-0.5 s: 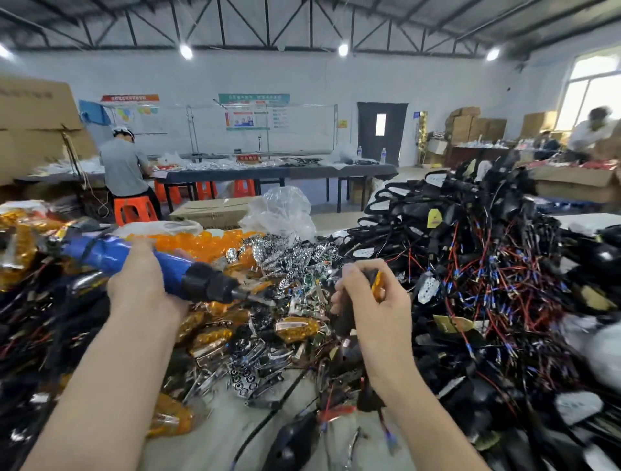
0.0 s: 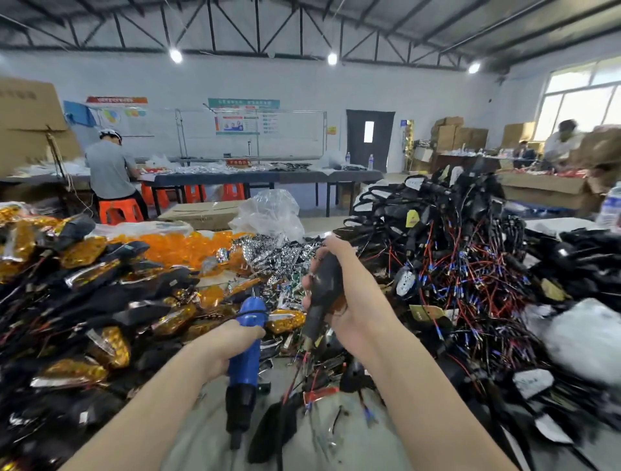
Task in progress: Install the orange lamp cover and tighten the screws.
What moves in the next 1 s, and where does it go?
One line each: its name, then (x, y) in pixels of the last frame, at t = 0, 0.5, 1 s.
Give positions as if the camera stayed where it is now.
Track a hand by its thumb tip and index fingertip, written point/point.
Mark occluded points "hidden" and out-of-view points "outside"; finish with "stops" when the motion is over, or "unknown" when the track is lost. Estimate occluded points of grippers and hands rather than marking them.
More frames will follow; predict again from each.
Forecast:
black turn signal lamp with orange cover: (326, 284) (257, 247) (79, 157)
left hand: (265, 336)/(258, 340) (225, 273)/(241, 275) (50, 175)/(61, 178)
right hand: (319, 240)/(314, 256) (280, 210)/(251, 224) (148, 164)/(138, 171)

